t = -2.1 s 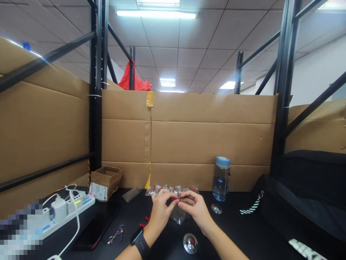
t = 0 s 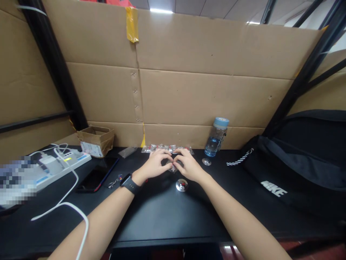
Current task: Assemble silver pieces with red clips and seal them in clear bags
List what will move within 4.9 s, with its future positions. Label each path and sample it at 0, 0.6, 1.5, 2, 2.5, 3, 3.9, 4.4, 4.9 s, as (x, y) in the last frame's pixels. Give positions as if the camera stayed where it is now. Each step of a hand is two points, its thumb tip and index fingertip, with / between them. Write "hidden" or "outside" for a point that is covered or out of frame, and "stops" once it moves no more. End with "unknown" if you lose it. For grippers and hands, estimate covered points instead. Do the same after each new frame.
silver disc: (173, 167) (173, 170) (166, 165) (167, 163) (171, 160) (173, 157) (174, 156) (191, 159) (187, 171)
silver disc: (182, 185) (182, 185) (179, 184) (175, 174) (179, 160) (175, 158) (176, 156) (193, 159) (188, 171)
left hand: (172, 164)/(174, 162) (175, 168)/(175, 167) (167, 160)/(167, 162) (167, 158)/(167, 161) (170, 156)/(171, 157) (173, 154)/(173, 155) (173, 157)/(172, 156) (181, 181)/(185, 172) (182, 184)/(186, 177)
right hand: (175, 164)/(174, 165) (176, 163)/(174, 165) (181, 185)/(181, 184) (178, 173)/(178, 173) (180, 158)/(180, 159) (176, 158)/(177, 157) (173, 163)/(173, 150) (191, 164)/(189, 160) (188, 176)/(187, 171)

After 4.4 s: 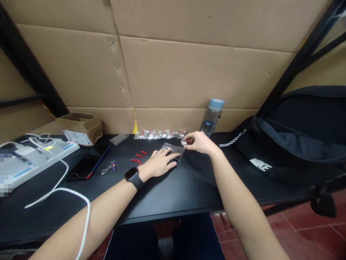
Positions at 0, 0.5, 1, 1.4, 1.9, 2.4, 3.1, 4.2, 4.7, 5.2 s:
silver disc: (185, 142) (182, 153) (177, 152) hidden hidden hidden hidden hidden hidden hidden
silver disc: (187, 142) (183, 153) (178, 152) hidden hidden hidden hidden hidden hidden hidden
small clear plastic bag: (172, 151) (172, 151) (170, 149) (171, 151) (169, 151) (167, 150) (167, 147) (166, 147) (174, 139) (176, 134)
left hand: (176, 163)/(180, 155) (177, 165)/(181, 159) (177, 166)/(181, 160) (175, 169)/(180, 161) (169, 169)/(175, 160) (157, 155)/(164, 144) (161, 149)/(161, 152) (161, 149)/(161, 150) (161, 149)/(162, 142) (146, 142)/(148, 142)
right hand: (186, 147)/(184, 143) (183, 158)/(182, 154) (182, 155)/(180, 153) (175, 152)/(179, 147) (173, 148)/(176, 146) (175, 147)/(173, 143) (172, 147)/(173, 152) (171, 148)/(168, 147) (176, 139)/(177, 136) (177, 134)/(180, 131)

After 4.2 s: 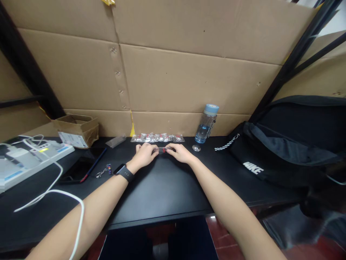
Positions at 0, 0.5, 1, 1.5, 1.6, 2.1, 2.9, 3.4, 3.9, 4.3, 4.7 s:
small clear plastic bag: (162, 150) (171, 142) (173, 137) (172, 137) (175, 138) stops
silver disc: hidden hidden hidden hidden hidden (196, 145) (190, 144) (170, 148) (168, 147) stops
small red clip: (140, 155) (140, 155) (140, 155) (140, 155) (140, 155) (145, 154) (164, 153) (166, 147) (168, 147) stops
left hand: (158, 152)/(158, 153) (157, 152)/(158, 145) (143, 146)/(145, 145) (139, 147)/(141, 148) (140, 151)/(141, 152) (143, 153)/(144, 155) (165, 153)/(165, 155) (166, 149)/(166, 147) stops
right hand: (167, 151)/(164, 150) (173, 143)/(174, 139) (174, 138)/(177, 134) (177, 139)/(178, 136) (180, 140)/(180, 138) (197, 150)/(193, 144) (189, 150)/(187, 143) (173, 153)/(172, 142) (170, 152)/(171, 142) (169, 153)/(170, 142) (166, 151)/(169, 146)

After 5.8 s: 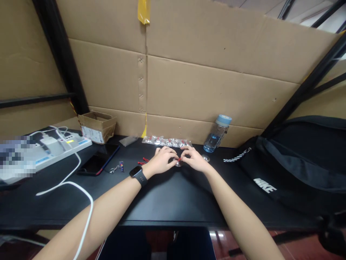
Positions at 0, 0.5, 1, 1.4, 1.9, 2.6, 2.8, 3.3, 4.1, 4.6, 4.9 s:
silver disc: hidden hidden (207, 157) (206, 157) (185, 151) (179, 152) (178, 152) (177, 152) (177, 151) (177, 155) (177, 160)
small red clip: (145, 159) (147, 160) (158, 154) (165, 150) (175, 151) (178, 153) (177, 153) (177, 153) (176, 151) (175, 155) (174, 157)
left hand: (177, 159)/(179, 160) (145, 162)/(148, 159) (157, 153)/(156, 154) (164, 149)/(163, 151) (175, 150)/(175, 150) (177, 152)/(178, 154) (177, 153)/(177, 155) (176, 153)/(176, 156) (175, 152)/(176, 154) (173, 149)/(175, 149) (179, 159)/(179, 159)
right hand: (181, 159)/(181, 161) (187, 154)/(187, 159) (205, 162)/(203, 155) (204, 161)/(203, 153) (189, 157)/(187, 145) (181, 157)/(182, 147) (180, 158)/(181, 148) (178, 157)/(180, 150) (178, 153)/(178, 153) (180, 156)/(180, 159) (180, 158)/(181, 160)

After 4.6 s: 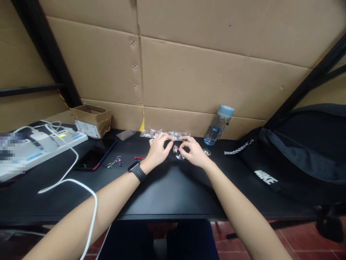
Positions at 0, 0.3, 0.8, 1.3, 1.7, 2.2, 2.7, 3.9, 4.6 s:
silver disc: (181, 155) (181, 155) (179, 156) (180, 156) (180, 154) (181, 146) (177, 147) (176, 157) (178, 157)
silver disc: (176, 149) (176, 154) (170, 157) (171, 158) (171, 158) (173, 145) (175, 147) (175, 158) (176, 157)
left hand: (172, 143)/(174, 143) (179, 153)/(179, 153) (172, 154)/(170, 156) (171, 154)/(172, 157) (171, 154)/(172, 157) (171, 143)/(171, 144) (173, 146)/(173, 146) (129, 133)/(127, 128) (133, 136)/(131, 138)
right hand: (180, 150)/(180, 153) (179, 152)/(180, 154) (181, 156)/(182, 155) (181, 155)/(181, 155) (182, 153)/(182, 155) (181, 146)/(181, 149) (178, 145)/(178, 146) (172, 166)/(169, 157) (173, 165)/(170, 156)

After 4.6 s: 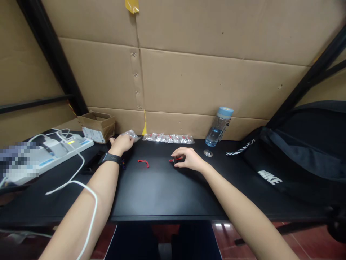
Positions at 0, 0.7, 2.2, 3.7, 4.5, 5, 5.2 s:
silver disc: (179, 158) (179, 158) (191, 148) (183, 155) (179, 154) (176, 154) (175, 153)
silver disc: (177, 159) (177, 159) (189, 148) (181, 156) (178, 154) (175, 155) (174, 154)
small clear plastic bag: (131, 134) (132, 136) (173, 151) (174, 153) stops
left hand: (136, 140)/(134, 142) (134, 143)/(133, 138) (171, 160)/(175, 156) (176, 169)/(183, 164) (173, 168)/(181, 164) (170, 164)/(177, 164) (168, 164)/(175, 165)
right hand: (174, 167)/(172, 158) (174, 166)/(172, 158) (188, 154)/(186, 148) (183, 160)/(182, 156) (180, 156)/(184, 155) (177, 153)/(184, 154) (177, 151)/(182, 152)

